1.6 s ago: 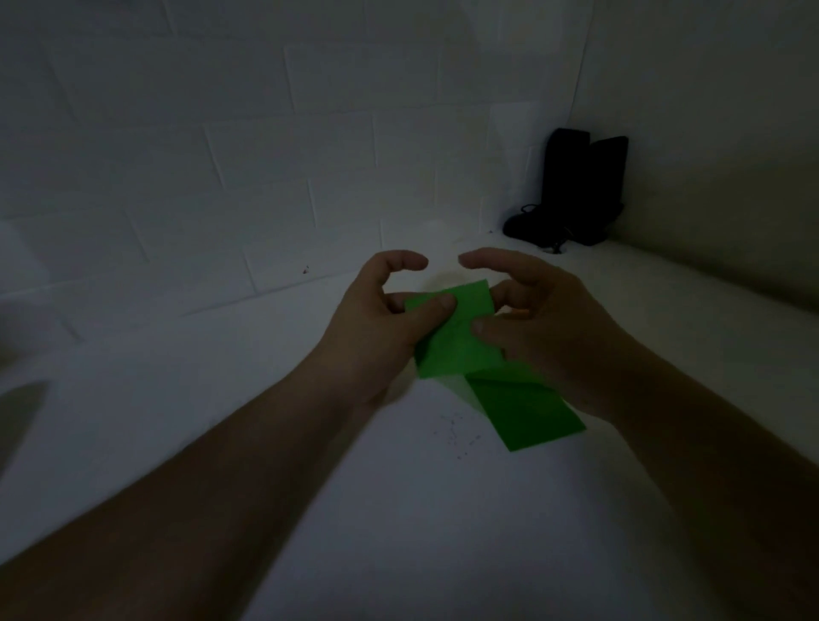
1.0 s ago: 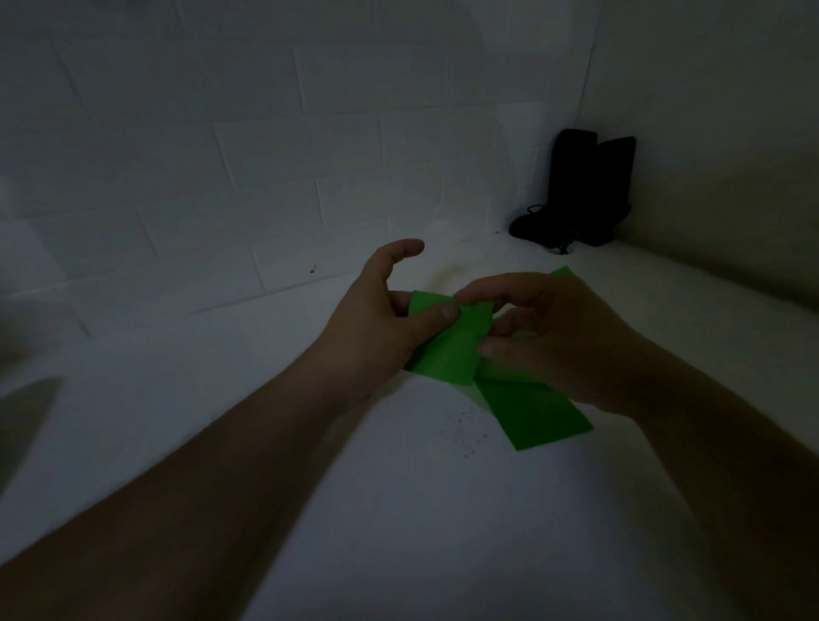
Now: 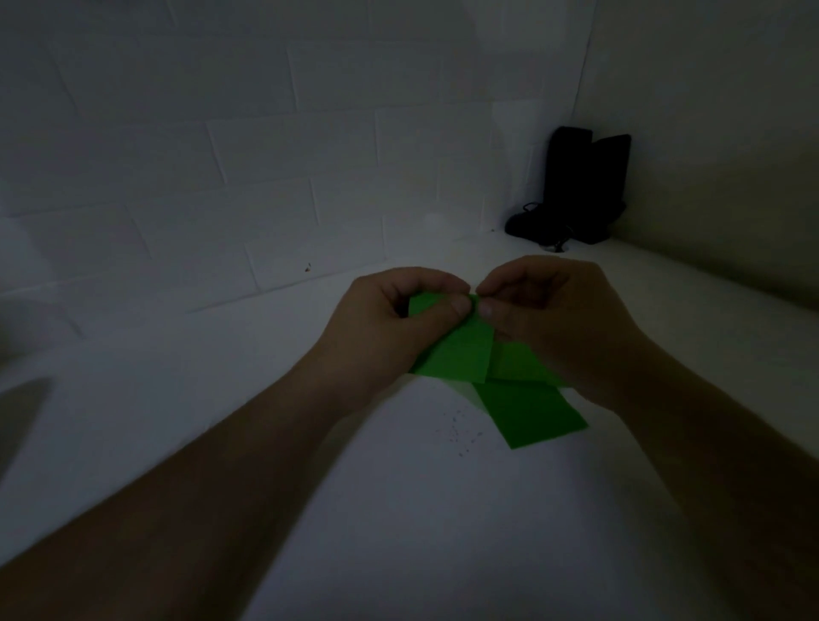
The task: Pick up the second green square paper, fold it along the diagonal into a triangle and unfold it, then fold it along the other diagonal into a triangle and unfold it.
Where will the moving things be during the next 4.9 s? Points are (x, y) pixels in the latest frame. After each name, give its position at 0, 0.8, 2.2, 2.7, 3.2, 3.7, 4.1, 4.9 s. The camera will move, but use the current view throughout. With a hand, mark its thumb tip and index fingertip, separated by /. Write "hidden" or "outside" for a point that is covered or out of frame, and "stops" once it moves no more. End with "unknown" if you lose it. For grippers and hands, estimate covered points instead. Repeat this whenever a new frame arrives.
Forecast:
left hand: (463, 307)/(465, 296) (457, 317)/(468, 296) (464, 316)/(465, 294) (470, 320)/(443, 247) (464, 325)/(430, 258) (448, 305)/(453, 289) (446, 300)/(449, 288) (462, 323)/(461, 291)
right hand: (481, 311)/(481, 297) (485, 308)/(483, 302) (482, 307)/(480, 270) (485, 303)/(491, 255) (474, 319)/(479, 260) (477, 317)/(480, 263) (475, 323)/(482, 254) (487, 325)/(484, 250)

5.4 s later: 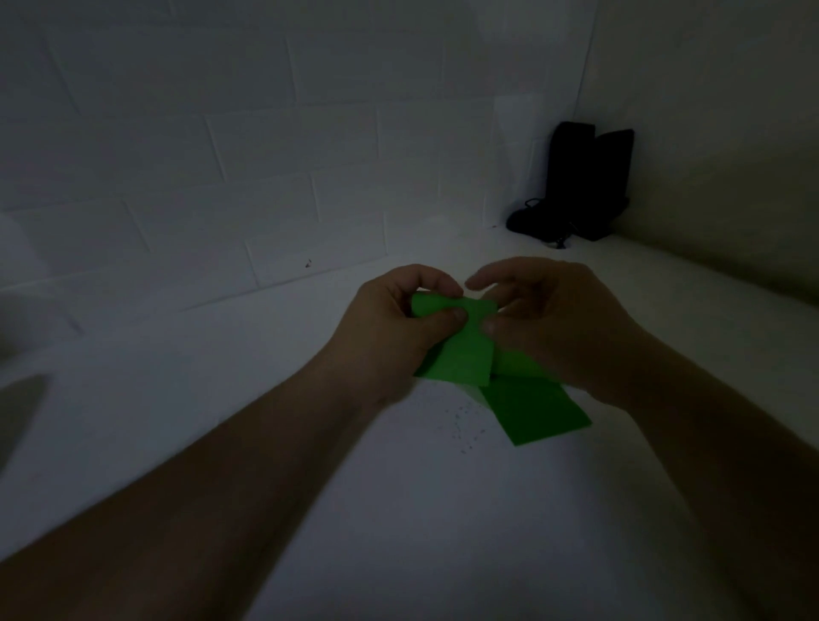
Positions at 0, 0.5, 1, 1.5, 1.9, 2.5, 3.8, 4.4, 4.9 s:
green paper folded into a triangle: (457, 341) (461, 338) (449, 341) (446, 319) (448, 316) (459, 305) (452, 301) (462, 292) (456, 275)
left hand: (460, 316)/(459, 303) (459, 314)/(458, 305) (457, 323)/(448, 277) (449, 314)/(463, 300) (445, 296)/(467, 295) (443, 293)/(457, 289) (442, 296)/(451, 272) (443, 283)/(424, 243) (468, 317)/(469, 282)
right hand: (483, 325)/(468, 289) (485, 321)/(477, 299) (502, 325)/(466, 320) (473, 318)/(477, 313) (478, 312)/(483, 302) (484, 308)/(494, 269) (480, 316)/(483, 306) (477, 338)/(474, 301) (474, 326)/(481, 278)

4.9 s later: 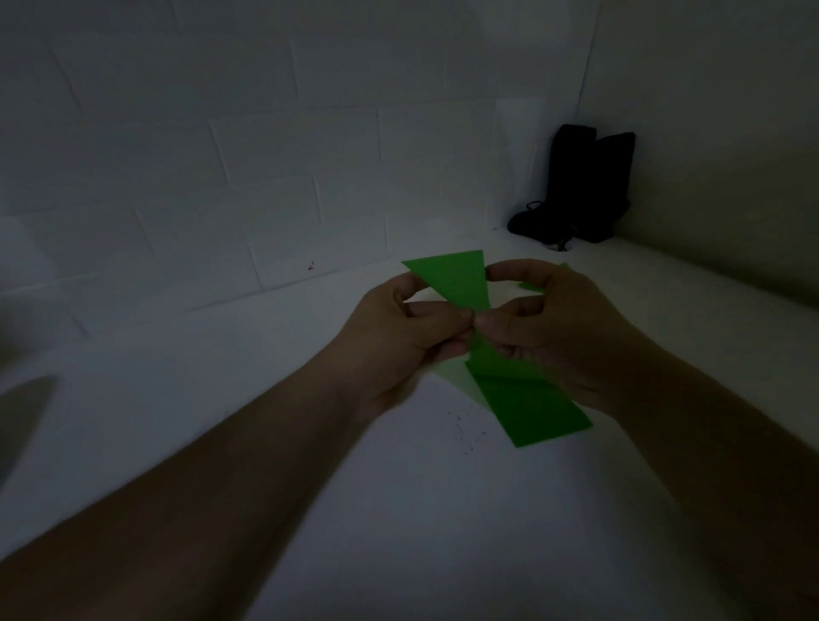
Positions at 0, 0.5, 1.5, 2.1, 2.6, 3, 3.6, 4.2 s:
green paper folded into a triangle: (458, 278) (455, 281) (490, 268) (482, 284) (484, 277) (482, 277) (485, 285) (480, 293)
left hand: (469, 319)/(471, 285) (464, 314)/(463, 284) (418, 272)/(414, 257) (464, 333)/(470, 306) (461, 330)/(470, 307) (460, 330)/(471, 307) (457, 329)/(461, 315) (434, 311)/(439, 304)
right hand: (476, 328)/(482, 280) (478, 338)/(472, 287) (504, 312)/(492, 262) (522, 264)/(536, 238) (473, 325)/(471, 294) (484, 312)/(502, 256) (524, 284)/(538, 240) (532, 311)/(524, 302)

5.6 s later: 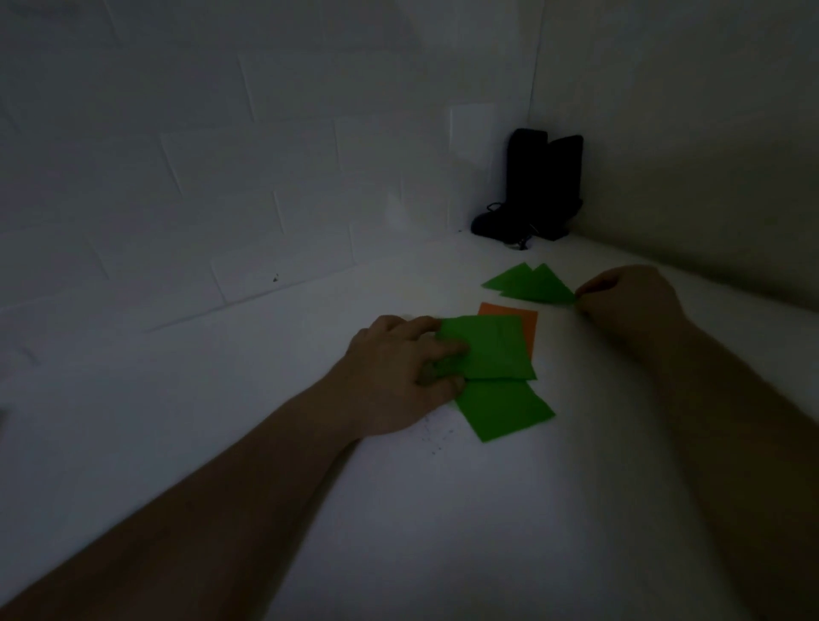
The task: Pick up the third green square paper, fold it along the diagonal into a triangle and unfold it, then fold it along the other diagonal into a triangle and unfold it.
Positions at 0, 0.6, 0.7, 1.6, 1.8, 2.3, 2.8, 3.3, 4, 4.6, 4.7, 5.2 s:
green square paper: (481, 348) (478, 348) (476, 349) (397, 313) (402, 305) (420, 285) (417, 278) (380, 351) (403, 290) (415, 276) (415, 271) (422, 253)
left hand: (465, 379)/(467, 339) (470, 379)/(459, 312) (467, 381)/(457, 312) (386, 280)/(401, 293) (397, 276)/(397, 264) (405, 328)/(421, 312) (391, 298)/(397, 280) (408, 311)/(389, 245) (399, 306)/(414, 301) (393, 299)/(394, 289) (393, 301)/(401, 292) (408, 309)/(414, 279)
right hand: (581, 297)/(577, 296) (564, 270)/(550, 262) (499, 299)/(493, 299) (424, 306)/(409, 312) (425, 311)/(411, 306) (462, 289)/(457, 286) (464, 291)/(471, 271) (442, 343)/(409, 320) (438, 329)/(430, 305) (442, 313)/(446, 305) (448, 304)/(452, 299) (468, 275)/(469, 278)

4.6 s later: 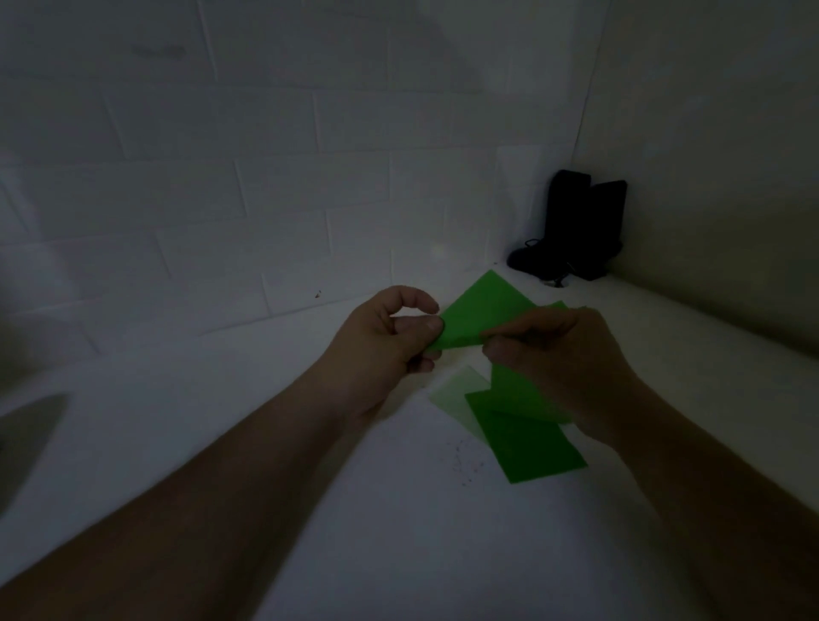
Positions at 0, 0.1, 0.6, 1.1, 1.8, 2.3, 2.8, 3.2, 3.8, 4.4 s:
green square paper: (488, 316) (488, 311) (494, 297) (478, 315) (496, 355) (496, 358) (500, 360) (498, 361) (504, 365) (484, 278)
left hand: (434, 327)/(436, 317) (434, 329)/(443, 320) (449, 338)/(457, 310) (443, 324)/(447, 304) (454, 340)/(460, 325) (446, 340)/(455, 329) (440, 336)/(447, 327) (445, 336)/(447, 323) (452, 353)/(464, 343) (438, 307)/(434, 288)
right hand: (483, 345)/(488, 338) (489, 337)/(494, 333) (511, 310)/(511, 313) (491, 319)/(506, 297) (493, 332)/(493, 322) (489, 336)/(487, 326) (494, 338)/(490, 330) (490, 340)/(489, 330) (492, 340)/(489, 332) (556, 267)/(514, 291)

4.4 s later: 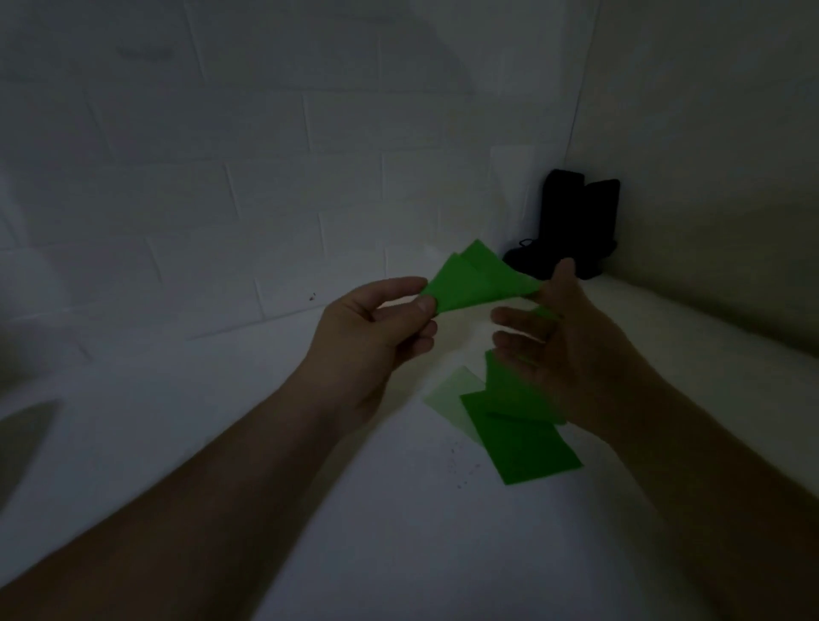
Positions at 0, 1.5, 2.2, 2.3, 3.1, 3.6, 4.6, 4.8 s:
green square paper: (477, 279) (500, 292) (487, 293) (484, 295) (482, 290) (486, 284) (497, 281) (505, 281)
left hand: (431, 308)/(427, 289) (460, 341)/(447, 297) (456, 345)/(467, 328) (452, 348)/(464, 332) (449, 344)/(463, 333) (439, 318)/(442, 307) (429, 310)/(420, 293) (439, 311)/(432, 294)
right hand: (549, 266)/(508, 292) (475, 331)/(486, 297) (486, 327)/(510, 278) (488, 325)/(519, 273) (518, 297)/(556, 265) (496, 311)/(521, 271) (499, 314)/(526, 266) (502, 317)/(531, 265)

